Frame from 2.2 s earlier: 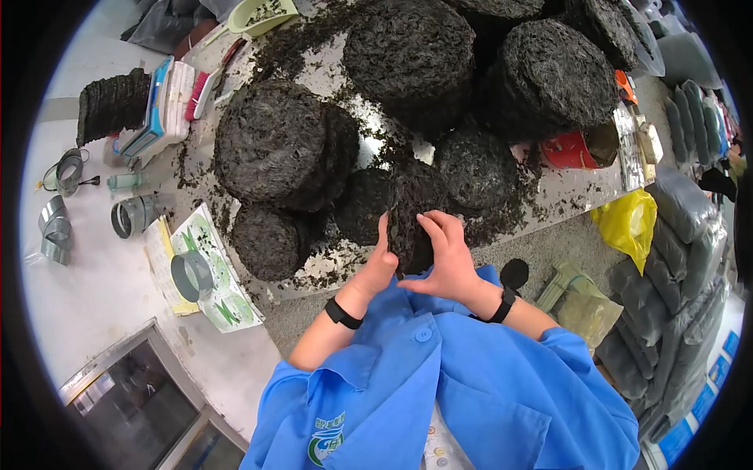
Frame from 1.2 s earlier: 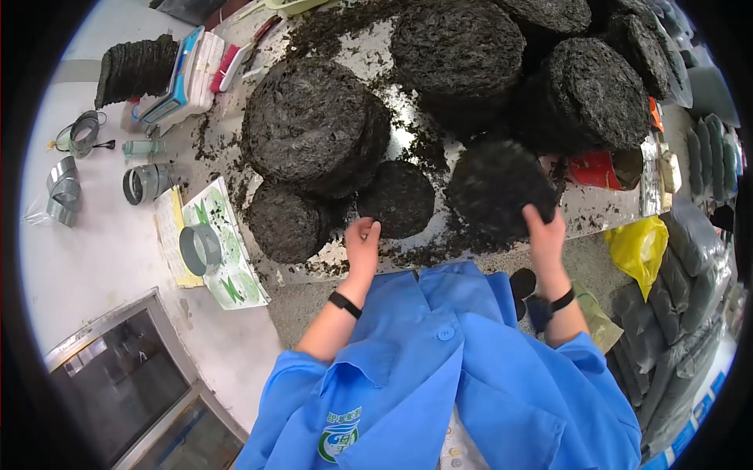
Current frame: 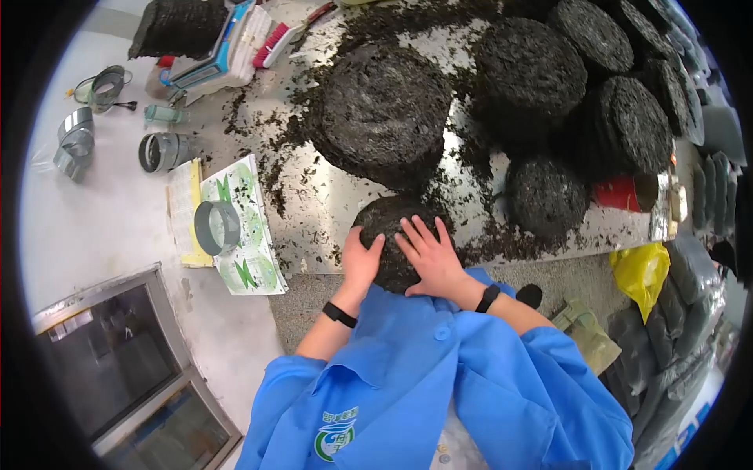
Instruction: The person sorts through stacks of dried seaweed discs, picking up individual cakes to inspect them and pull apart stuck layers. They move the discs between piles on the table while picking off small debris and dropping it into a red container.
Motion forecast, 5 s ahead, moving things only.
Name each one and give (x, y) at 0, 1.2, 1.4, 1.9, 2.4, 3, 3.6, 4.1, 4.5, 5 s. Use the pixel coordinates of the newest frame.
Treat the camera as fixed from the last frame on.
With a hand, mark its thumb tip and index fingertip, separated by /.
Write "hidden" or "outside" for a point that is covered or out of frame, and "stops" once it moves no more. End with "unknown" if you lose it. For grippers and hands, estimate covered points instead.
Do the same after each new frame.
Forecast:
dried seaweed disc: (399, 241) (469, 229) (475, 223) (474, 218) (573, 194) hidden hidden hidden hidden hidden
dried seaweed disc: hidden hidden hidden hidden (464, 222) (567, 196) (567, 196) (567, 196) (567, 196) hidden
dried seaweed disc: hidden hidden hidden hidden hidden (451, 221) (466, 227) (665, 229) (630, 219) (566, 193)
left hand: (378, 235)/(358, 226) (427, 222)/(414, 220) (426, 209)/(425, 205) (421, 205)/(439, 203) (436, 223)/(435, 198) (435, 233)/(409, 207) (444, 239)/(428, 224) (439, 239)/(424, 207) (437, 233)/(402, 204) (432, 226)/(405, 207)
right hand: (412, 293)/(399, 238) (490, 284)/(490, 243) (470, 278)/(472, 233) (467, 270)/(478, 220) (581, 225)/(597, 201) (528, 255)/(548, 220) (507, 245)/(509, 225) (669, 256)/(671, 246) (642, 261)/(647, 245) (469, 264)/(469, 227)

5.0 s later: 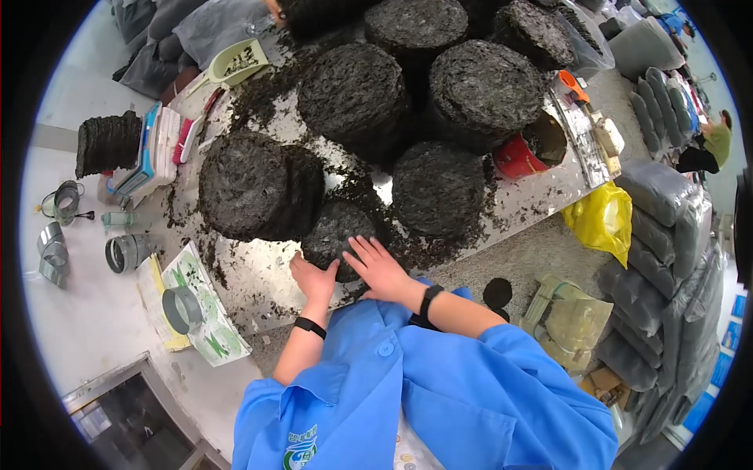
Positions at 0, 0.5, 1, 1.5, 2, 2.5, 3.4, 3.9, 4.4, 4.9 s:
tall stack of seaweed discs: (258, 187) (258, 187) (258, 187) (258, 187) (243, 232) (234, 195) (239, 216) (211, 221) (222, 234) (235, 256)
dried seaweed disc: (340, 239) (350, 223) (352, 242) (438, 181) stops
short stack of seaweed discs: hidden (336, 249) (349, 242) (357, 238) (360, 237) (356, 246) stops
left hand: (332, 263)/(304, 253) (314, 259)/(300, 253) (340, 265)/(324, 257) (342, 257)/(315, 249) (249, 283)/(268, 265) (239, 230)/(243, 233) (212, 261)/(214, 255) (205, 268)/(211, 263) (198, 270)/(208, 254) (213, 283)/(222, 276)
right hand: (367, 286)/(350, 254) (389, 246)/(384, 224) (385, 283)/(373, 249) (465, 204)/(480, 183) (362, 272)/(344, 238) (287, 189)/(302, 169) (280, 159)/(288, 151) (245, 157)/(244, 139) (255, 180)/(263, 189) (262, 212)/(268, 212)

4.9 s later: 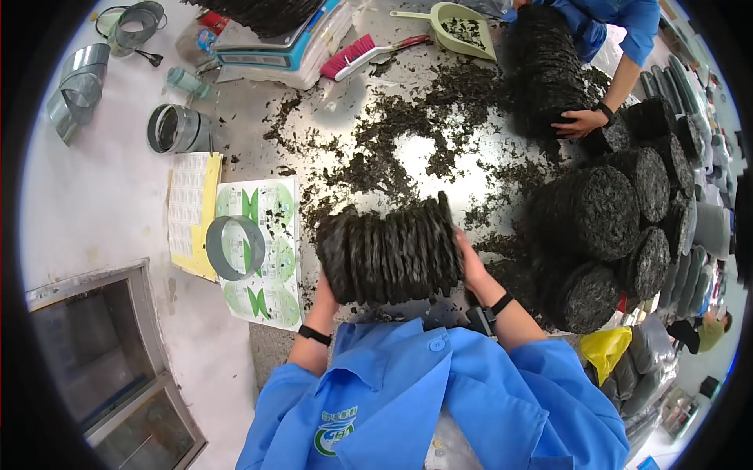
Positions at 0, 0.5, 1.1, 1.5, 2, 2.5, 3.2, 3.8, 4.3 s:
tall stack of seaweed discs: (389, 253) (401, 258) (420, 244) (480, 176) (536, 170) (528, 172) stops
short stack of seaweed discs: (485, 291) (485, 291) (485, 291) (485, 291) (497, 292) (471, 279) (405, 275) (414, 274) (411, 281)
left hand: (331, 262)/(339, 253) (324, 254)/(331, 239) (350, 248)/(356, 236) (501, 243)/(506, 189) (556, 212)/(563, 180) (461, 236)/(453, 228) (386, 279)/(382, 272) (407, 284)/(384, 269) (402, 276)/(394, 264)
right hand: (460, 235)/(448, 227) (478, 245)/(466, 228) (474, 263)/(494, 234) (527, 224)/(513, 206) (503, 324)/(522, 302) (480, 327)/(500, 295) (510, 291)/(525, 278) (473, 305)/(494, 282) (475, 305)/(478, 284)

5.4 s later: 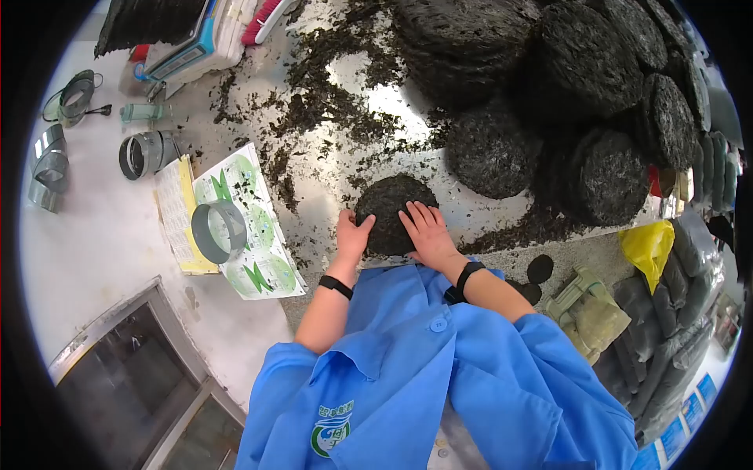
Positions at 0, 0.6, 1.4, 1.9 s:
short stack of seaweed discs: (397, 215) (520, 154) (494, 196) (578, 217)
left hand: (375, 221)/(354, 212) (421, 159)/(418, 158) (435, 211)/(434, 159) (467, 232)/(463, 170)
right hand: (414, 255)/(402, 211) (522, 172)/(542, 166) (484, 228)/(514, 177) (528, 242)/(566, 205)

